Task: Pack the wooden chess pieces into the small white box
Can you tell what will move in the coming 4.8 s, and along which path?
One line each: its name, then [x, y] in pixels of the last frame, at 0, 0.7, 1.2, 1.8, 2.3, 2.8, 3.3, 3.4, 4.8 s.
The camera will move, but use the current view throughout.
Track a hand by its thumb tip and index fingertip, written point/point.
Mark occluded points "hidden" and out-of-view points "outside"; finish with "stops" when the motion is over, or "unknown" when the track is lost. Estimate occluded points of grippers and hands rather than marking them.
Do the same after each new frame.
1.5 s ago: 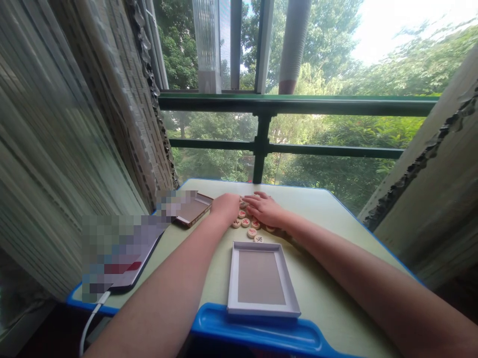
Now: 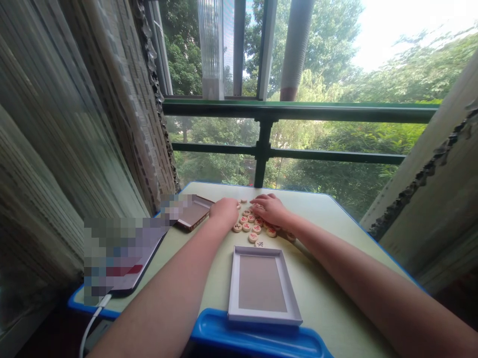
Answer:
left hand: [236, 210]/[237, 210] [240, 209]/[238, 209] [240, 204]/[237, 202] [240, 207]/[245, 199] [235, 206]/[237, 200] [235, 204]/[237, 204] [251, 206]/[247, 201] [252, 205]/[248, 201] [242, 204]/[238, 207]
right hand: [253, 207]/[251, 204] [255, 206]/[253, 204] [263, 209]/[252, 209] [273, 200]/[264, 200] [270, 200]/[263, 201] [269, 200]/[263, 203] [266, 201]/[261, 205] [265, 201]/[261, 205] [251, 209]/[247, 205]

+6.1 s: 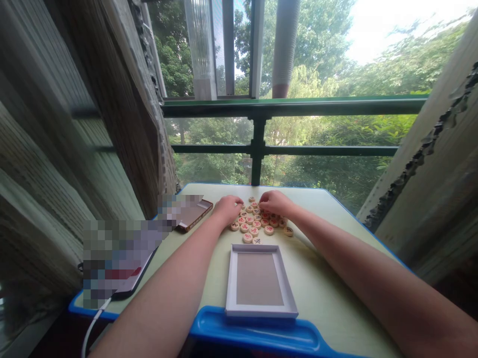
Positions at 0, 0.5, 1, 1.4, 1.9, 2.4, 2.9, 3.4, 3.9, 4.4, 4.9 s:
round wooden chess piece: hidden hidden hidden hidden hidden hidden hidden hidden hidden [261, 203] [250, 198]
right hand: [262, 205]/[261, 206] [260, 206]/[265, 209] [254, 205]/[256, 205] [256, 203]/[254, 204] [256, 204]/[255, 205] [254, 205]/[255, 206] [255, 203]/[255, 203] [263, 192]/[259, 192] [262, 208]/[262, 206] [261, 205]/[264, 203] [254, 199]/[252, 199]

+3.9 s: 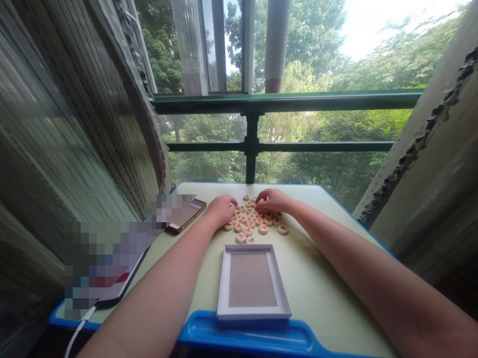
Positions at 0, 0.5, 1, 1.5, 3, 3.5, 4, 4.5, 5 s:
small white box: [252, 281] [252, 281] [252, 281] [252, 281] [267, 265] [273, 272] [279, 276] [278, 275] [275, 273]
round wooden chess piece: hidden [254, 201] [243, 197] [261, 211] [259, 254] [258, 250] [255, 249] stops
left hand: [232, 205]/[237, 206] [231, 204]/[236, 204] [233, 202]/[238, 200] [235, 206]/[234, 212] [249, 229]/[244, 233] [249, 238]/[247, 239] [253, 242]/[249, 241] [247, 237]/[247, 239] [249, 223]/[250, 224]
right hand: [256, 206]/[256, 203] [255, 203]/[258, 201] [247, 197]/[245, 197] [259, 210]/[260, 208] [261, 256]/[258, 251] [259, 251]/[259, 248] [260, 250]/[257, 250] [257, 251]/[254, 249] [259, 247]/[257, 247]

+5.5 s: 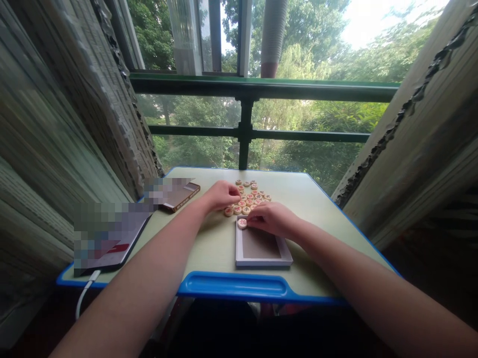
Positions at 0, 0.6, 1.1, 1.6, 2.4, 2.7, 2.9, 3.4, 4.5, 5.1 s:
round wooden chess piece: hidden hidden hidden hidden [238, 184] [239, 184] [239, 185] [249, 188] [253, 194] [252, 197]
left hand: [238, 199]/[240, 201] [245, 192]/[244, 186] [252, 194]/[248, 192] [252, 195]/[245, 191] [248, 191]/[244, 192] [246, 192]/[243, 196] [242, 192]/[242, 196] [253, 195]/[253, 183] [258, 201]/[253, 194] [251, 202]/[252, 196]
right hand: [247, 224]/[248, 223] [256, 210]/[257, 211] [255, 216]/[258, 218] [254, 215]/[256, 218] [254, 215]/[256, 218] [254, 214]/[257, 218] [254, 214]/[256, 217] [256, 200]/[255, 194] stops

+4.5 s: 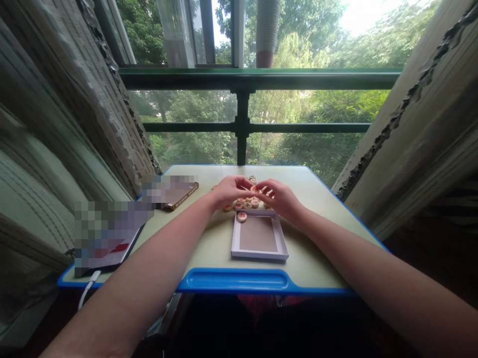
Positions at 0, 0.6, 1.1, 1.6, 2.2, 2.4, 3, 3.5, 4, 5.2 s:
round wooden chess piece: [253, 189] [252, 192] [244, 211] stops
left hand: [258, 196]/[253, 189] [251, 197]/[252, 191] [237, 196]/[241, 198] [238, 195]/[240, 198] [238, 195]/[239, 198] [238, 195]/[239, 198] [238, 197]/[244, 198] stops
right hand: [256, 195]/[255, 190] [256, 197]/[253, 192] [247, 215]/[246, 212] [244, 217]/[244, 212] [246, 217]/[242, 212] [249, 216]/[243, 210] [261, 190]/[255, 186] [259, 192]/[254, 188] [258, 191]/[254, 190] [258, 191]/[252, 193]

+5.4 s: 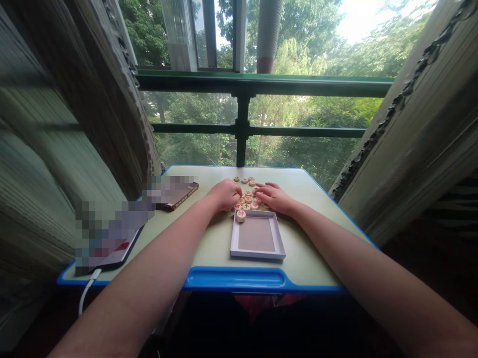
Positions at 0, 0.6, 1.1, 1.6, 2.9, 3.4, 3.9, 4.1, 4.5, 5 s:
round wooden chess piece: hidden hidden hidden hidden hidden hidden [259, 190] [260, 186] [259, 185] [249, 221]
right hand: [257, 192]/[252, 194] [258, 191]/[254, 192] [258, 193]/[252, 192] [258, 193]/[251, 193] [259, 193]/[255, 193] [260, 195]/[252, 196] [258, 195]/[254, 196] [260, 190]/[255, 188] [261, 189]/[257, 191] [252, 230]/[248, 221]

